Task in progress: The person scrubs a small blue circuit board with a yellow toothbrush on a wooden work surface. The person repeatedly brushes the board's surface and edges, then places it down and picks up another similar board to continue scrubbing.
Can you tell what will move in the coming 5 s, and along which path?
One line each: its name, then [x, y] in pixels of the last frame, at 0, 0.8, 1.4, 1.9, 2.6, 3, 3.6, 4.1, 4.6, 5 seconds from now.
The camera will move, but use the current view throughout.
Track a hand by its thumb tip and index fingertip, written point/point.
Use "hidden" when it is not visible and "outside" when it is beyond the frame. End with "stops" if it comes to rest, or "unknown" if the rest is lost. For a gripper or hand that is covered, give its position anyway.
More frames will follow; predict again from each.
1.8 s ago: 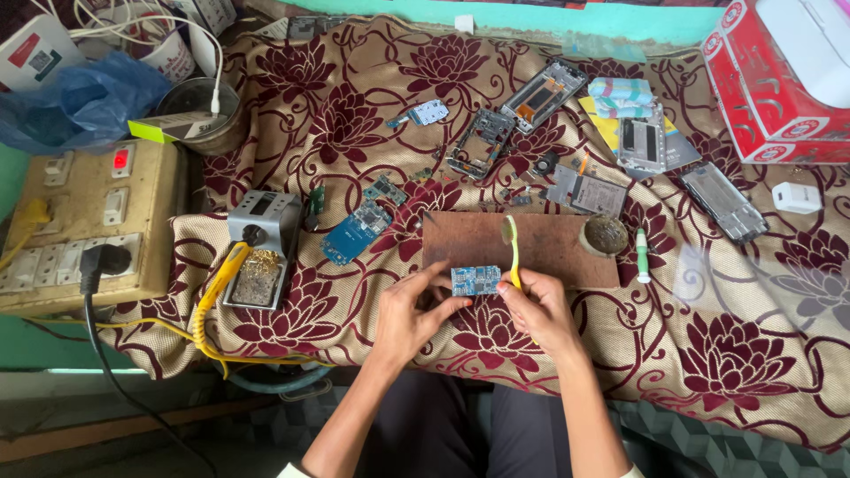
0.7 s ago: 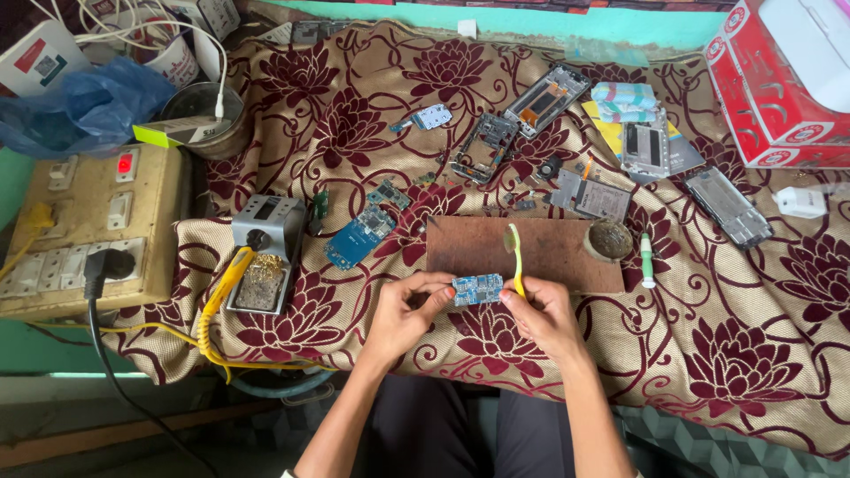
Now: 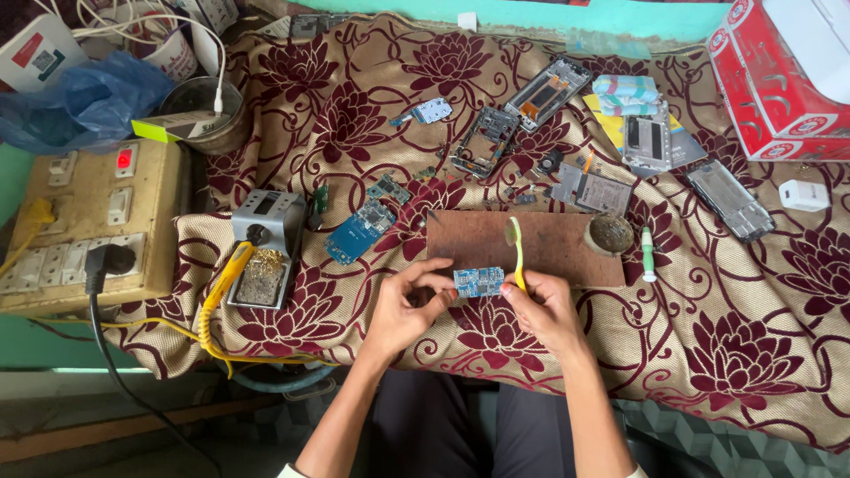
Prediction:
small blue circuit board: [478, 281] [476, 284] [474, 284] [475, 283] [474, 281] [488, 263] stops
yellow toothbrush: [519, 267] [516, 270] [516, 267] [516, 266] [515, 266] [528, 260] [534, 242] [556, 264] stops
left hand: [452, 297]/[450, 264] [454, 293]/[454, 274] [453, 292]/[453, 274] [454, 292]/[453, 274] [454, 289]/[454, 270] [442, 325]/[421, 294] [443, 339]/[435, 311] [464, 317]/[458, 288] [458, 283]/[452, 255] [458, 298]/[446, 263]
right hand: [505, 290]/[499, 293] [502, 291]/[496, 291] [501, 291]/[496, 292] [502, 288]/[496, 289] [501, 288]/[495, 289] [509, 273]/[503, 271] [546, 262]/[546, 240] [660, 324]/[689, 294] [565, 246]/[571, 230] [660, 310]/[666, 289]

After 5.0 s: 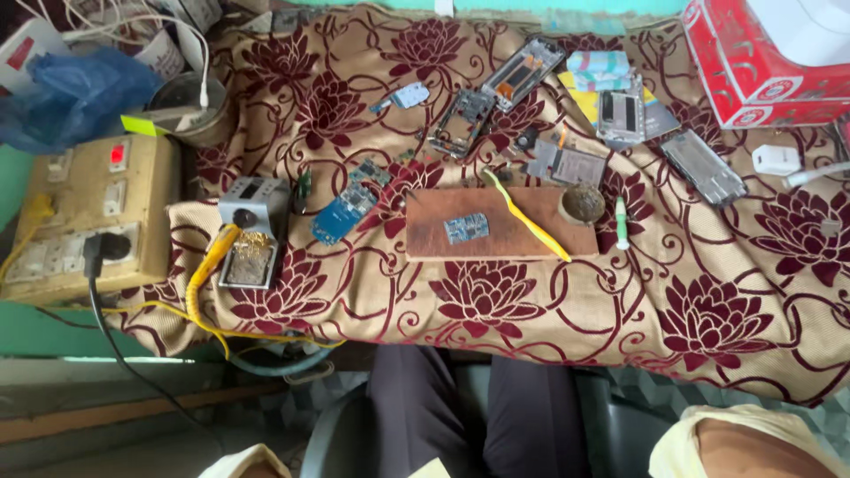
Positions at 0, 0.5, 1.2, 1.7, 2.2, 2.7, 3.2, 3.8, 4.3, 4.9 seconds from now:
yellow toothbrush: [526, 222] [522, 221] [500, 255] [490, 260] [492, 262] [490, 264] [491, 262] [509, 243] [509, 233] [504, 230]
left hand: [434, 251]/[422, 218] [468, 264]/[451, 218] [451, 251]/[447, 236] [445, 260]/[449, 229] [443, 257]/[445, 230] [449, 264]/[451, 237] [452, 262]/[448, 232] [456, 253]/[428, 213] stops
right hand: [615, 261]/[620, 242] [519, 226]/[528, 204] [500, 252]/[509, 245] [484, 257]/[490, 235] [479, 257]/[495, 230] [485, 265]/[490, 230] [483, 260]/[495, 231] [512, 244]/[518, 221] [503, 238]/[513, 239] [498, 232]/[509, 231]

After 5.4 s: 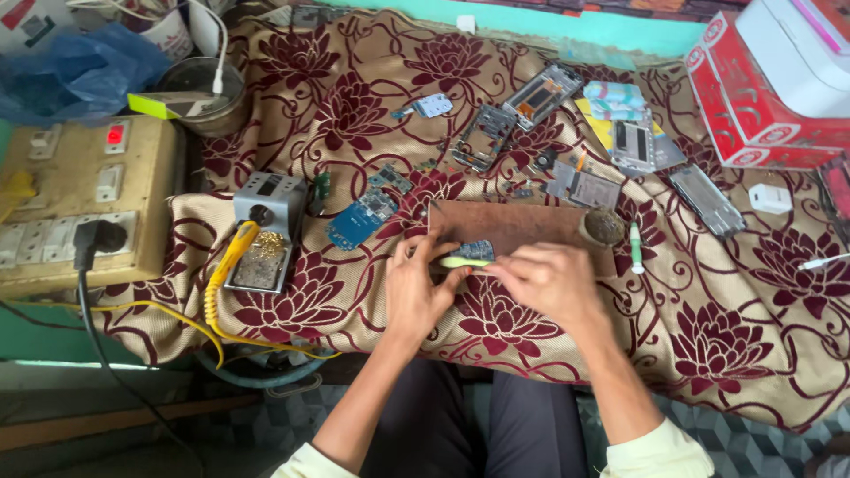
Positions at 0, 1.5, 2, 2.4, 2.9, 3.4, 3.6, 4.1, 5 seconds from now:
yellow toothbrush: [493, 264] [531, 261] [507, 275] [499, 266] [521, 260] [490, 271] [528, 253] [528, 257] [533, 259]
left hand: [469, 270]/[447, 234] [464, 273]/[446, 239] [473, 272]/[456, 241] [464, 268]/[446, 235] [461, 276]/[447, 243] [462, 270]/[443, 225] [458, 274]/[442, 229] [465, 267]/[441, 205] [464, 266]/[458, 235]
right hand: [507, 264]/[517, 265] [525, 266]/[534, 273] [516, 281]/[525, 277] [513, 275]/[516, 273] [508, 264]/[517, 262] [499, 275]/[506, 277] [513, 261]/[527, 246] [497, 271]/[509, 258] [499, 268]/[510, 259]

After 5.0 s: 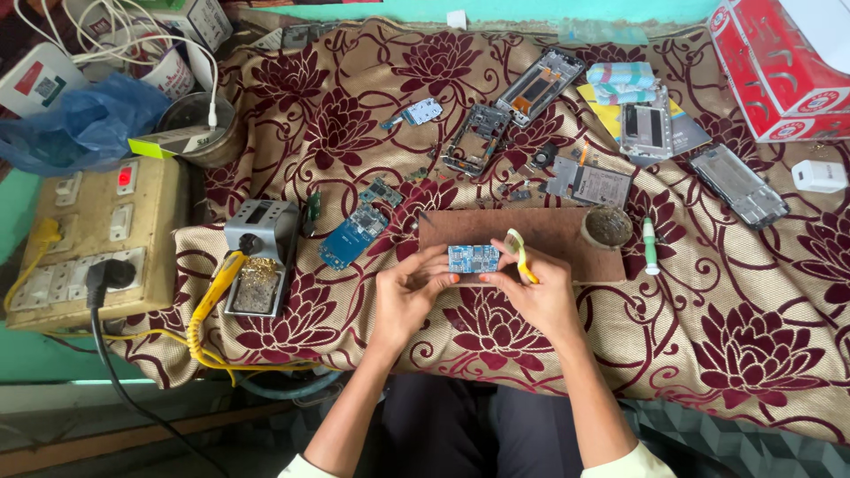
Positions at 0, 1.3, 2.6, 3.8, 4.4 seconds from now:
small blue circuit board: [473, 259] [473, 267] [478, 264] [473, 278] [475, 271]
yellow toothbrush: [525, 267] [524, 280] [528, 275] [513, 293] [520, 284]
right hand: [488, 278]/[500, 268] [483, 292]/[490, 256] [489, 280]/[495, 265] [485, 299]/[483, 264] [486, 287]/[490, 249]

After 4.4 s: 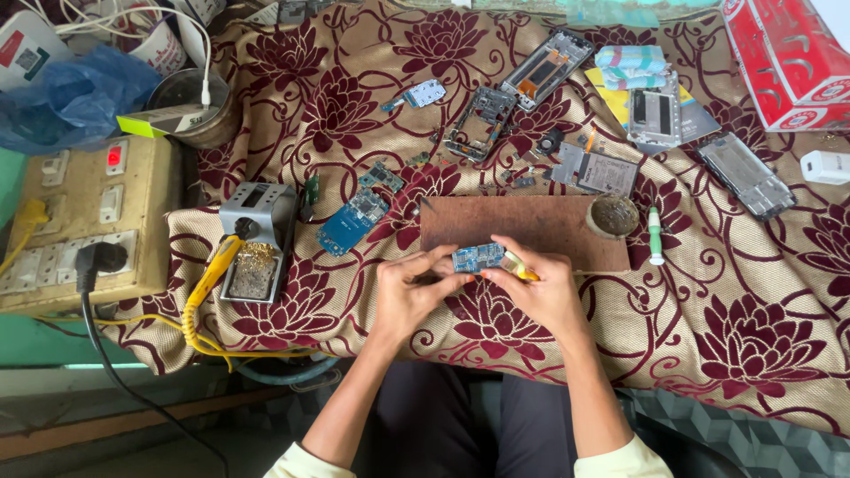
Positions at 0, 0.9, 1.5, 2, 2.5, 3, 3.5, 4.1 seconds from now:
small blue circuit board: [478, 258] [474, 263] stops
yellow toothbrush: [523, 272] [517, 277] [508, 281] [533, 284] [525, 288] [520, 288] [511, 292] [518, 290]
right hand: [488, 274]/[494, 236] [486, 280]/[487, 238] [484, 286]/[487, 250] [487, 288]/[492, 249] [488, 292]/[489, 255] [491, 288]/[486, 254] [500, 293]/[480, 260] [502, 287]/[488, 251]

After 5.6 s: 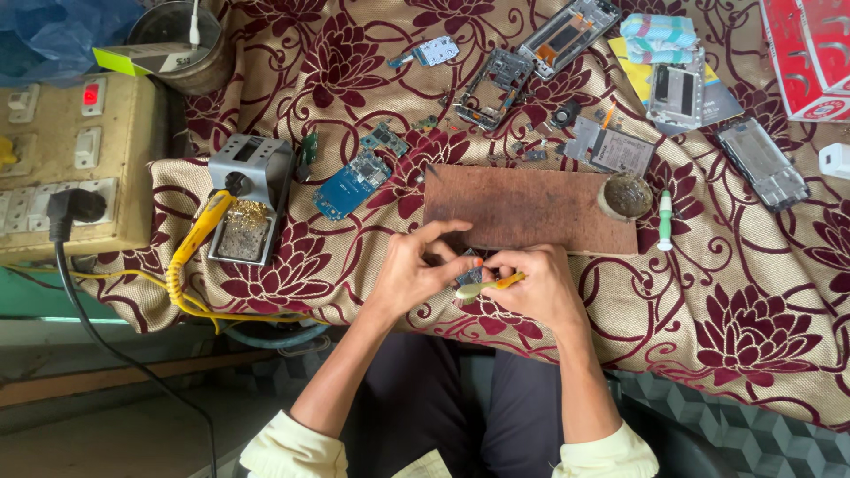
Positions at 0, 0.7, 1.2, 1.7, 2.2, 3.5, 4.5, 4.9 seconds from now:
small blue circuit board: [469, 272] [479, 256] [474, 229] [450, 207] [459, 225] stops
yellow toothbrush: [497, 284] [548, 263] [548, 255] [564, 228] [495, 247] [472, 239] [479, 243] [479, 245]
left hand: [471, 263]/[468, 226] [466, 242]/[465, 223] [449, 236]/[453, 207] [452, 227]/[435, 210] [459, 237]/[445, 238] [461, 239]/[451, 227] stops
right hand: [485, 281]/[491, 268] [523, 241]/[513, 235] [512, 249]/[518, 249] [556, 228]/[558, 214] [508, 276]/[501, 237] [477, 270]/[472, 251] [485, 273]/[485, 257] [487, 287]/[485, 281]

